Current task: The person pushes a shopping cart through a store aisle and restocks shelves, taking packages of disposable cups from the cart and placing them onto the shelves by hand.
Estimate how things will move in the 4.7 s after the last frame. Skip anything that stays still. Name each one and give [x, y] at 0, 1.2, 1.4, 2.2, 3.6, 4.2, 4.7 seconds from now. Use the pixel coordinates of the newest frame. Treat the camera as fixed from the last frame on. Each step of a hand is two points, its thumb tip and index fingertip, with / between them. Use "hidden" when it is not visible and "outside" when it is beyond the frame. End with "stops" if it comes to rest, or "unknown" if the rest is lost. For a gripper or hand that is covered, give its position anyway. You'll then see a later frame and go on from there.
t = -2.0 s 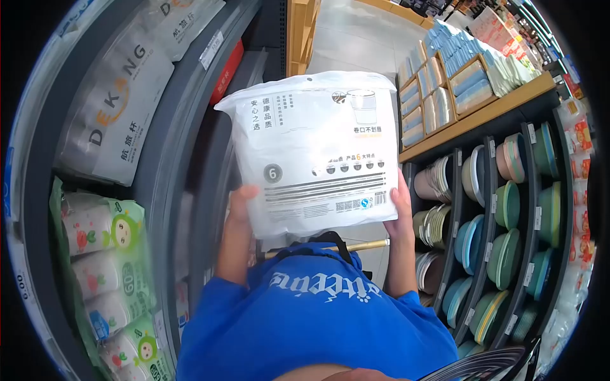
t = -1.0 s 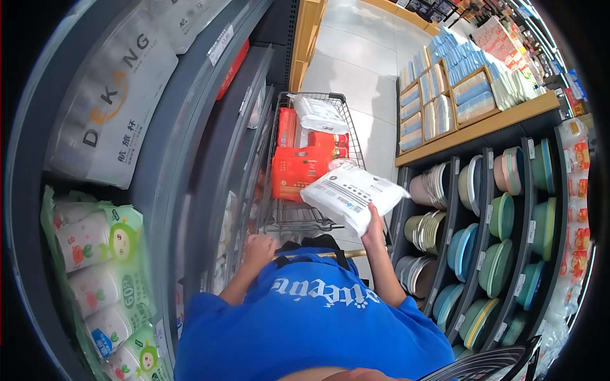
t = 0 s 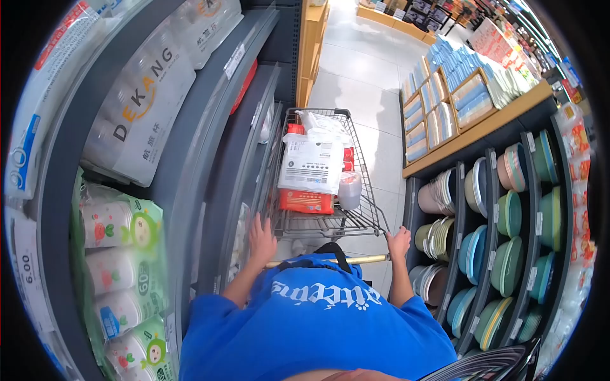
wire shopping cart: [324, 186] [339, 290] [341, 314] [318, 377] outside outside outside
left hand: [272, 235]/[268, 221] [275, 292]/[274, 294] [278, 307]/[273, 307] [274, 357]/[270, 357] outside outside outside
right hand: [391, 234]/[402, 229] [390, 295]/[393, 294] [392, 313]/[395, 310] [374, 370]/[375, 367] outside outside outside

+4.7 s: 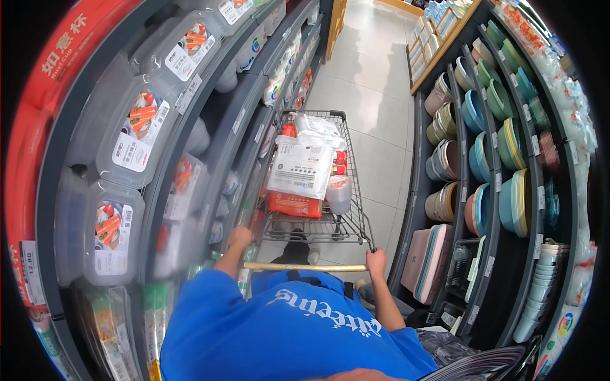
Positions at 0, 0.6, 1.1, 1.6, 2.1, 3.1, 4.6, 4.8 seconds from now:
wire shopping cart: [313, 189] [313, 172] [317, 156] [322, 137] [327, 113] [346, 73] [354, 37] [354, 37]
left hand: [246, 232]/[245, 234] [249, 213]/[248, 216] [254, 197]/[252, 200] [261, 172]/[260, 176] [269, 144]/[269, 148] [293, 99]/[291, 104] [318, 48]/[317, 52] [317, 48]/[316, 52]
right hand: [369, 251]/[374, 253] [374, 231]/[379, 232] [380, 211]/[383, 211] [387, 187]/[389, 191] [391, 157]/[392, 164] [401, 101]/[401, 106] [400, 54]/[402, 58] [399, 51]/[403, 56]

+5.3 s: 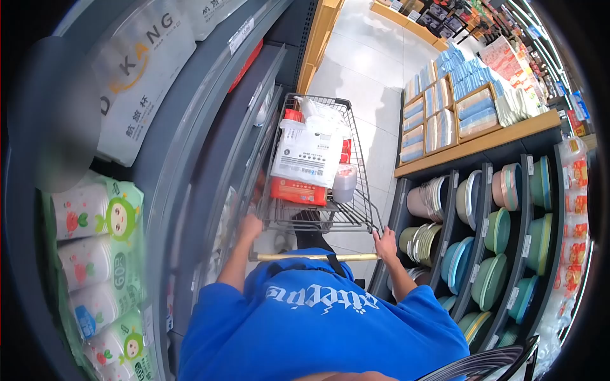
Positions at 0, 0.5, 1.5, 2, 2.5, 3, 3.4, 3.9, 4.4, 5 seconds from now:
red pack of paper cups: [298, 191] [303, 194] [339, 193] [342, 169] [280, 196] [268, 247] [219, 309] [187, 318] [178, 312] [175, 321]
left hand: [256, 223]/[255, 223] [264, 228]/[260, 224] [270, 215]/[261, 204] [355, 199]/[334, 163] [239, 227]/[231, 200] [234, 292]/[221, 270] [192, 346]/[177, 351] [179, 353]/[172, 351] [174, 347]/[166, 363] [283, 252]/[276, 247]
right hand: [376, 231]/[386, 227] [326, 203]/[338, 195] [350, 199]/[360, 197] [329, 222]/[359, 192] [332, 195]/[353, 162] [297, 267]/[286, 219] [208, 299]/[187, 281] [193, 316]/[172, 302] [318, 250]/[318, 238] [350, 261]/[353, 259]

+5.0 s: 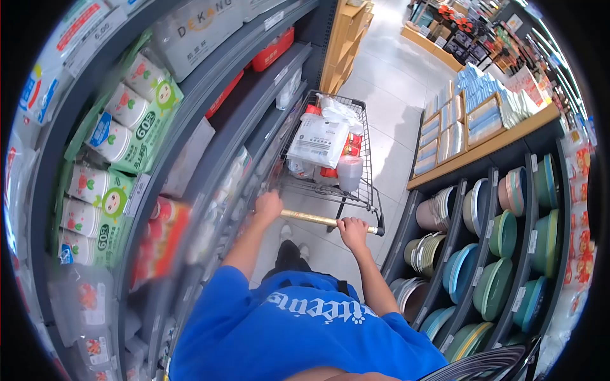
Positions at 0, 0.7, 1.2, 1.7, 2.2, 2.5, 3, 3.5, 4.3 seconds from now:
wire shopping cart: [327, 162] [325, 185] [318, 209] [300, 249] [289, 276] [277, 294] [261, 320] [246, 329] [225, 348]
left hand: [279, 202]/[274, 198] [276, 231]/[272, 230] [268, 260]/[268, 263] [243, 293]/[244, 290] [229, 314]/[228, 313] [220, 328]/[218, 328] [209, 348]/[207, 350] [200, 357]/[198, 358] [185, 369]/[184, 370]
right hand: [340, 222]/[344, 223] [356, 242]/[361, 244] [351, 270]/[358, 271] [328, 310]/[335, 311] [313, 335]/[316, 335] [300, 352]/[302, 349] [294, 378]/[288, 372] outside/[275, 379] outside

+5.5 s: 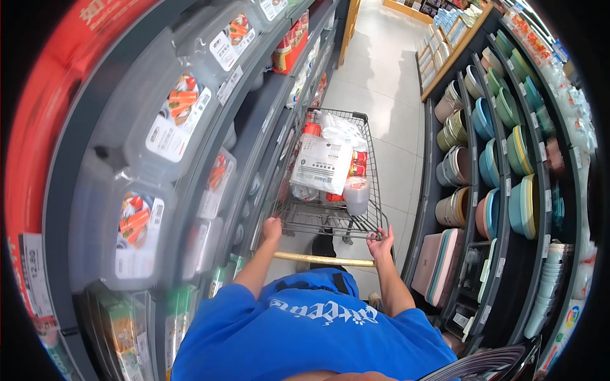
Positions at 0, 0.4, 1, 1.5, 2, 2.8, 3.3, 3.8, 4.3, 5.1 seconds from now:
wire shopping cart: [331, 184] [334, 160] [344, 130] [351, 110] [358, 87] [363, 60] [366, 49] [369, 41] stops
left hand: [277, 218]/[279, 224] [282, 198]/[283, 202] [294, 163]/[296, 168] [301, 142]/[302, 147] [315, 117]/[315, 121] [331, 79]/[330, 84] [338, 62]/[338, 67] [343, 55]/[342, 58] [342, 55]/[341, 58] [349, 51]/[349, 53]
right hand: [391, 225]/[380, 228] [391, 202]/[381, 206] [393, 165]/[385, 170] [397, 139]/[390, 145] [405, 113]/[398, 119] [407, 84]/[402, 92] [408, 72]/[403, 79] [407, 61]/[403, 67] [408, 54]/[404, 59] [402, 53]/[402, 59]

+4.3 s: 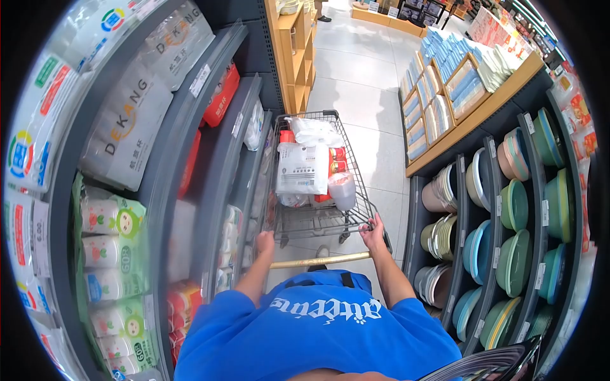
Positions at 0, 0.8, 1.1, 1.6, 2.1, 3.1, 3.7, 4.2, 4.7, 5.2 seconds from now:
white pack of disposable cups: [302, 170] [302, 170] [302, 170] [296, 190] [285, 184] [285, 184] hidden hidden hidden hidden
wire shopping cart: [316, 184] [321, 179] [317, 176] [311, 182] [307, 182] [319, 178] [338, 210] stops
red pack of paper cups: [336, 162] [336, 162] [336, 162] [336, 162] [324, 176] [329, 159] [324, 146] [289, 174] [296, 193] [290, 210]
left hand: [270, 231]/[270, 236] [277, 235]/[277, 239] [275, 232]/[275, 236] [267, 239]/[267, 244] [264, 239]/[264, 242] [272, 235]/[273, 239] [330, 198]/[298, 183] [237, 208]/[239, 185] [233, 215]/[226, 203] [244, 255]/[239, 241]
right hand: [377, 212]/[370, 219] [363, 229]/[365, 229] [340, 167]/[345, 164] [304, 180]/[312, 167] [310, 163]/[309, 156] [341, 143]/[335, 127] [386, 181]/[371, 169] [379, 177]/[350, 174] [353, 193]/[337, 170] [326, 221]/[313, 189]

